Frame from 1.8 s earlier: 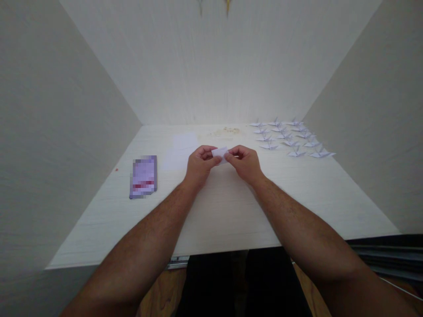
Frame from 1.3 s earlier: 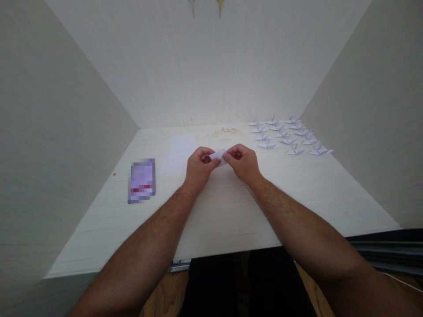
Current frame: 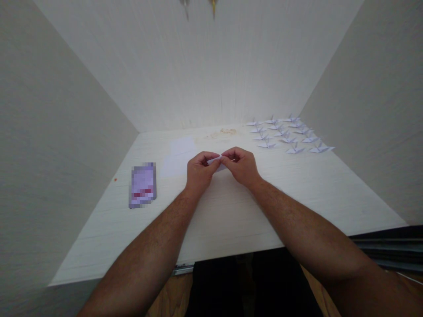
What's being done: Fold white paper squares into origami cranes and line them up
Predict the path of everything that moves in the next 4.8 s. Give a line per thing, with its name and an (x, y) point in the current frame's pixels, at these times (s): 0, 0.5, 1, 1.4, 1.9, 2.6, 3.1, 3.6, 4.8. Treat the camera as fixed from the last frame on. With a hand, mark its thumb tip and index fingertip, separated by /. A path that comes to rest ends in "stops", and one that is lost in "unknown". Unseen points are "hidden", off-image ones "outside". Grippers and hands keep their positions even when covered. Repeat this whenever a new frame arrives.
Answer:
left hand: (221, 160)/(218, 158) (223, 162)/(220, 157) (223, 161)/(218, 163) (224, 162)/(217, 168) (216, 156)/(215, 160) (214, 152)/(214, 159) (225, 170)/(221, 172) (219, 157)/(213, 161) (228, 166)/(223, 171)
right hand: (221, 158)/(223, 159) (222, 159)/(224, 160) (225, 156)/(226, 158) (222, 160)/(226, 162) (222, 159)/(228, 165) (231, 152)/(237, 157) (223, 164)/(228, 166) (217, 164)/(228, 168) (223, 158)/(228, 158)

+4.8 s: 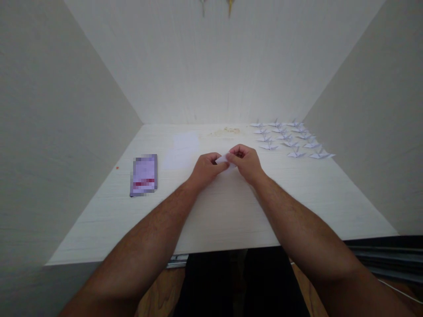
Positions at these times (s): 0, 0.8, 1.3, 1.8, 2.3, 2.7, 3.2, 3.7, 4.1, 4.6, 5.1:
left hand: (230, 163)/(225, 168) (217, 154)/(216, 157) (223, 157)/(219, 159) (222, 155)/(219, 157) (217, 152)/(214, 158) (221, 153)/(216, 159) (222, 157)/(219, 158) (224, 163)/(215, 163) (224, 167)/(219, 168) (223, 168)/(220, 171) (224, 168)/(218, 171)
right hand: (226, 155)/(231, 156) (224, 160)/(231, 162) (224, 158)/(229, 162) (225, 156)/(227, 158) (226, 156)/(228, 160) (227, 155)/(228, 157) (227, 162)/(223, 150) (232, 162)/(230, 160) stops

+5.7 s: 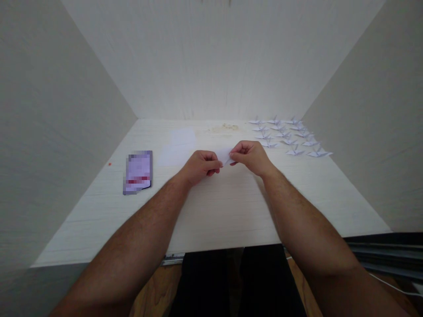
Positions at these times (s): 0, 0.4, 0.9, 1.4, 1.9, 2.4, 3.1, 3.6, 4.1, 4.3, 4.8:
left hand: (223, 165)/(217, 168) (225, 163)/(219, 167) (225, 164)/(219, 167) (226, 164)/(219, 167) (226, 164)/(220, 168) (230, 162)/(221, 166) (224, 158)/(217, 161) (225, 158)/(218, 162) (223, 158)/(218, 162) (221, 153)/(217, 159) (216, 149)/(215, 156)
right hand: (228, 156)/(233, 156) (229, 152)/(233, 152) (229, 152)/(233, 153) (229, 152)/(233, 153) (229, 153)/(237, 147) (227, 157)/(233, 151) (223, 156)/(227, 152) (226, 154)/(228, 158) (222, 157)/(227, 164) (220, 155)/(225, 164) (218, 157)/(224, 162)

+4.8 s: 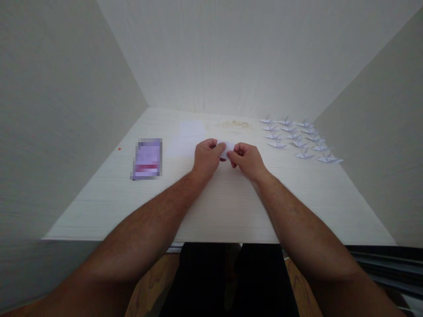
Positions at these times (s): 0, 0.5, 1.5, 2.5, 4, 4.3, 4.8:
left hand: (227, 144)/(225, 151) (220, 138)/(217, 145) (231, 150)/(228, 154) (229, 149)/(224, 153) (231, 149)/(229, 154) (228, 147)/(226, 151) (230, 144)/(225, 151)
right hand: (228, 152)/(233, 158) (226, 156)/(229, 156) (232, 151)/(235, 155) (234, 149)/(237, 152) (234, 149)/(233, 147) stops

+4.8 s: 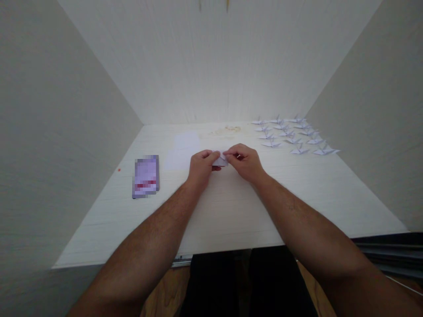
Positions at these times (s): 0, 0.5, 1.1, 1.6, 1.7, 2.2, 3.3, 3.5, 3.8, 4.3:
right hand: (227, 156)/(224, 154) (225, 157)/(229, 160) (225, 160)/(229, 160) (225, 161)/(228, 160) (225, 161)/(228, 160) (222, 158)/(227, 161) (223, 159)/(227, 162) stops

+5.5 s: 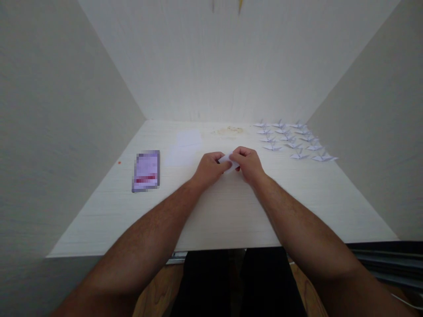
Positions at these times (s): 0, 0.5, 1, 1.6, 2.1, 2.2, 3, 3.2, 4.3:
partly folded white origami paper: (229, 162) (227, 156) (225, 150) (223, 158) (225, 154) (226, 154) (226, 156) stops
left hand: (232, 163)/(228, 167) (229, 159)/(226, 163) (228, 152)/(224, 152) (225, 157)/(220, 155) (227, 160)/(223, 157) (227, 161)/(223, 158) (228, 166)/(226, 160) (228, 166)/(226, 159) (228, 168)/(226, 165)
right hand: (230, 157)/(234, 160) (230, 150)/(234, 158) (228, 152)/(230, 154) (230, 160)/(225, 157) (231, 157)/(231, 156) stops

